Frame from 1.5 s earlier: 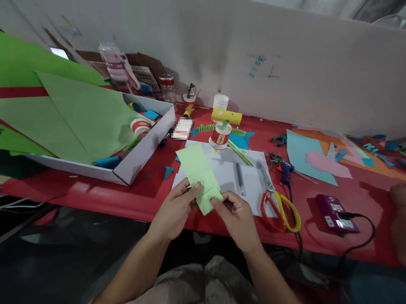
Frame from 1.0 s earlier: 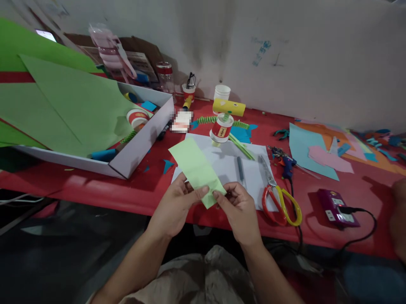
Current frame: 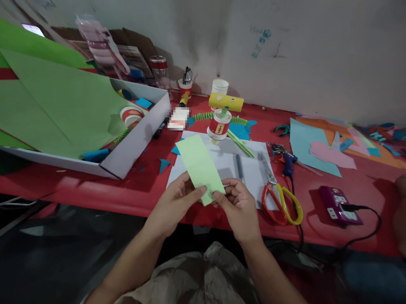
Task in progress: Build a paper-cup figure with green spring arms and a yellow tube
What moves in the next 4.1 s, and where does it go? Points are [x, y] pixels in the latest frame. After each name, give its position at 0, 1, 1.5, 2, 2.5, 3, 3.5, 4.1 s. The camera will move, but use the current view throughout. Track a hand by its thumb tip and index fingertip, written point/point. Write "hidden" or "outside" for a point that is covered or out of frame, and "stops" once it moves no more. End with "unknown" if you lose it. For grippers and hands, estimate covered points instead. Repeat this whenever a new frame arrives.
scissors with red and yellow handles: [274, 186] [274, 186] [274, 186] [274, 186] [274, 186] [277, 185] [251, 193] [180, 217]
light green paper strip: [200, 168] [196, 171] [195, 178] [197, 179] [191, 177] [185, 170] [179, 173] [175, 176]
left hand: [211, 189]/[208, 178] [202, 194]/[202, 184] [194, 193]/[190, 179] [202, 191]/[197, 187] [194, 188]/[189, 188] [189, 183]/[178, 188] [172, 180]/[169, 179] [167, 178]/[164, 176]
right hand: [214, 191]/[220, 184] [202, 193]/[204, 205] [198, 195]/[203, 209] [203, 197]/[205, 210] [259, 196]/[259, 188] [284, 201]/[279, 190] unknown

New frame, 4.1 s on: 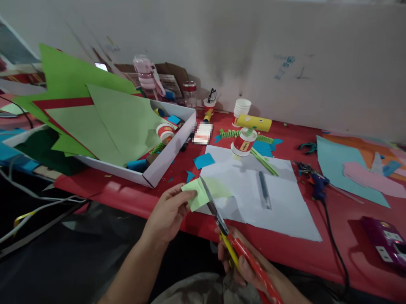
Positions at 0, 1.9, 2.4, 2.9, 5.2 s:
scissors with red and yellow handles: [227, 235] hidden [256, 239] hidden hidden
light green paper strip: [207, 191] [213, 170] stops
small light green paper disc: hidden [224, 190] [232, 196] [229, 197] [215, 191]
left hand: [200, 192]/[196, 190] [231, 193]/[225, 187] [242, 198]/[236, 195] [240, 200]/[234, 197] [221, 189]/[214, 190]

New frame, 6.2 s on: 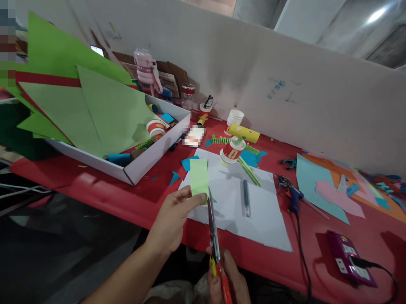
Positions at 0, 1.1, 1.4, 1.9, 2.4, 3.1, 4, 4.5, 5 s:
scissors with red and yellow handles: [216, 255] [221, 247] [221, 249] [221, 251] [221, 254] [217, 255] [219, 251] [220, 255] [220, 258]
small light green paper disc: [200, 194] [206, 200] [206, 198] [204, 198] [202, 197] [198, 192] [201, 203] [198, 200] [197, 199]
left hand: [209, 194]/[209, 191] [215, 205]/[212, 206] [210, 204]/[206, 205] [208, 202]/[201, 204] [206, 200]/[196, 207] [201, 191]/[198, 195] [208, 205]/[204, 210] [202, 203]/[197, 206] [199, 201]/[191, 206]
right hand: [214, 270]/[206, 246] [223, 269]/[209, 239] [223, 269]/[210, 244] [221, 262]/[207, 247] [218, 275]/[208, 250] [210, 280]/[204, 251] [221, 271]/[207, 249] [223, 278]/[207, 251] [220, 284]/[208, 254]

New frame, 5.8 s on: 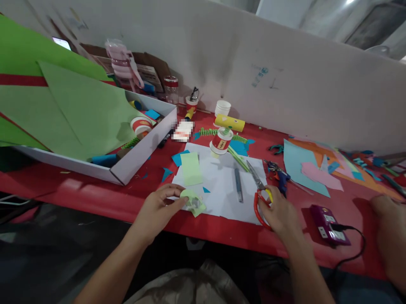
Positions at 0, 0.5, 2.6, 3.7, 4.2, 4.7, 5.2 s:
scissors with red and yellow handles: [261, 189] [270, 192] [224, 234] [225, 238] [226, 241] [226, 243] [225, 244]
small light green paper disc: [187, 197] [199, 179] [214, 197] [208, 198] [207, 197] [205, 195] [202, 194]
left hand: [191, 197]/[186, 201] [204, 181]/[198, 189] [218, 195]/[208, 204] [215, 194]/[205, 200] [213, 194]/[203, 199] [212, 193]/[203, 197] [210, 191]/[200, 197]
right hand: [262, 197]/[263, 188] [261, 197]/[266, 190] [223, 245]/[209, 231] [227, 249]/[212, 238] [226, 256]/[212, 242] [225, 259]/[213, 244] [221, 262]/[212, 245]

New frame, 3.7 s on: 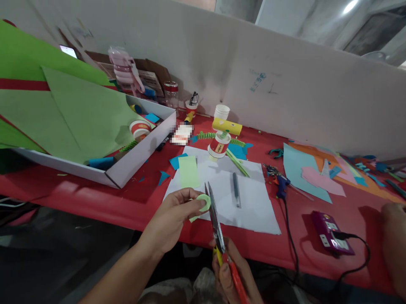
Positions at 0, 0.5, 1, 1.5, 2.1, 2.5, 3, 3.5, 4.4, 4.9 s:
scissors with red and yellow handles: [220, 245] [222, 248] [221, 251] [221, 252] [220, 254] [220, 255] [219, 255] [221, 250] [222, 253] [223, 254]
small light green paper disc: [203, 203] [201, 202] [200, 200] [196, 199] [194, 197] [192, 196] [193, 197] [199, 206] [197, 202] [196, 199]
left hand: [210, 199]/[200, 204] [208, 198]/[198, 204] [207, 197]/[198, 202] [205, 196]/[195, 201] [202, 195]/[193, 200] [199, 193]/[193, 199] [201, 195]/[196, 200] [208, 204]/[203, 209] [205, 200]/[202, 204] [203, 199]/[199, 202]
right hand: [221, 258]/[207, 246] [220, 265]/[206, 250] [219, 268]/[207, 252] [215, 272]/[207, 252] [214, 274]/[207, 256] [213, 277]/[208, 257] [213, 278]/[207, 256] [222, 277]/[213, 245] [220, 272]/[209, 256] [221, 279]/[211, 259]

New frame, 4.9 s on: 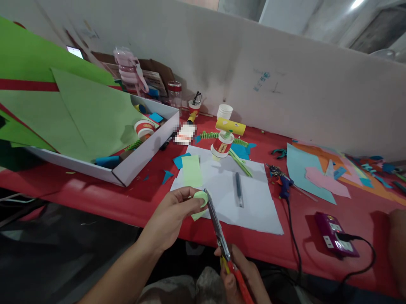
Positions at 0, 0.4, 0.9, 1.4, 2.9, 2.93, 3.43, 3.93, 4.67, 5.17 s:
scissors with red and yellow handles: [226, 253] [225, 255] [225, 259] [223, 255] [222, 252] [222, 252] [222, 255] [222, 257] [255, 215] [268, 198]
small light green paper disc: [200, 198] [198, 198] [196, 197] [199, 200] [200, 204] [200, 204] [197, 202] [195, 199] [174, 194] hidden
left hand: [207, 198]/[203, 201] [206, 198]/[201, 201] [202, 197]/[197, 201] [206, 200]/[198, 206] [207, 203]/[198, 211] [207, 202]/[198, 210] [203, 200]/[195, 207] [201, 197]/[194, 205] [179, 194]/[172, 196] [211, 215]/[209, 221]
right hand: [225, 277]/[214, 257] [225, 280]/[213, 258] [219, 288]/[212, 263] [221, 278]/[211, 256] [222, 270]/[209, 257] [222, 270]/[209, 257] [220, 276]/[209, 259] [220, 276]/[210, 258] unknown

